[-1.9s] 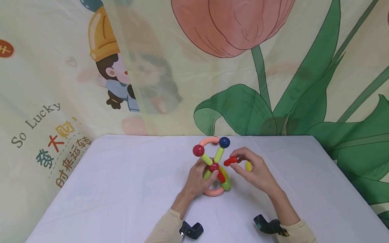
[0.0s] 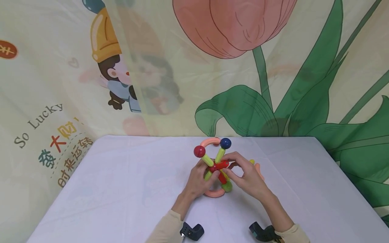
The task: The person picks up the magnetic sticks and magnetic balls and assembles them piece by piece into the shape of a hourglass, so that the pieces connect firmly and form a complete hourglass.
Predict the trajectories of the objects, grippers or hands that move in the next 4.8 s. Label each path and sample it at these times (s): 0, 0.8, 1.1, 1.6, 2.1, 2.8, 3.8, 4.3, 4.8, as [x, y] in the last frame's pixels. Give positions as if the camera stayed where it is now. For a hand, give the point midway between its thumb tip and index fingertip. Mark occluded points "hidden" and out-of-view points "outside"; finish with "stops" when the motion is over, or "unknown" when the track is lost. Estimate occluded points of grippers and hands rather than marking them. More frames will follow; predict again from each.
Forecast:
red magnetic ball: hidden hidden hidden hidden hidden hidden hidden [217, 146] [234, 146]
right hand: [221, 166] [219, 166] [219, 166] [225, 164] [231, 157] [223, 150] [213, 146] [217, 149] [229, 148]

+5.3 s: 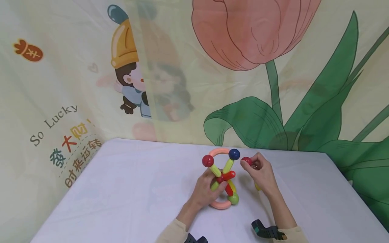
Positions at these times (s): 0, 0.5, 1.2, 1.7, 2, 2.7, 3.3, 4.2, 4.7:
red magnetic ball: [246, 162] [249, 164] [244, 166] [244, 168] [243, 169] [236, 171] stops
right hand: [244, 163] [246, 165] [241, 168] [241, 170] [240, 171] [234, 173] [234, 171] [244, 167] [248, 166]

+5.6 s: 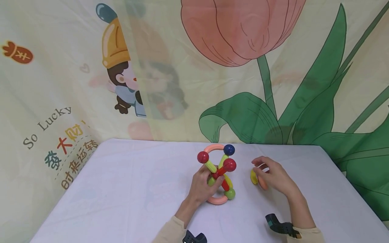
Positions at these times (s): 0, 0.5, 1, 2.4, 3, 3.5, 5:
curved pink magnetic stick: [261, 181] [261, 181] [260, 182] [264, 178] [264, 172] [256, 164] [242, 159]
right hand: [252, 167] [257, 174] [259, 175] [264, 172] [262, 165] [253, 158] [241, 156]

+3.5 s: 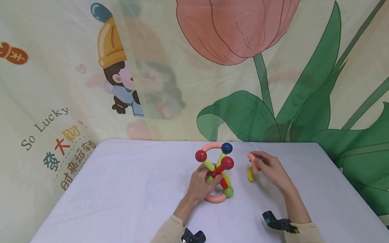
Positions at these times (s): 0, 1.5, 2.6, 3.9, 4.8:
red magnetic ball: [227, 163] [227, 163] [227, 161] [227, 157] [228, 155]
curved pink magnetic stick: [253, 162] [239, 157] [233, 150] [227, 146] [225, 144]
left hand: [219, 173] [219, 173] [219, 173] [217, 168] [213, 164]
right hand: [251, 155] [239, 154] [235, 151] [246, 154] [248, 172]

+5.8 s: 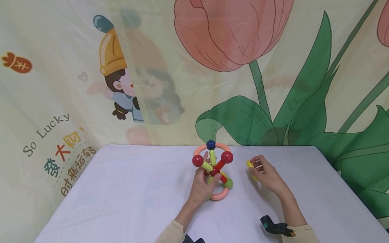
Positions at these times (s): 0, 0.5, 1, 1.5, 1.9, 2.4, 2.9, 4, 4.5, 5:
curved yellow magnetic stick: [252, 169] [249, 161] [247, 155] [245, 156] [242, 157] [236, 163] [229, 166] [214, 170] [217, 169] [218, 169]
right hand: [250, 166] [247, 160] [246, 156] [244, 158] [241, 160] [235, 165] [229, 169] [212, 173] [215, 173] [216, 174]

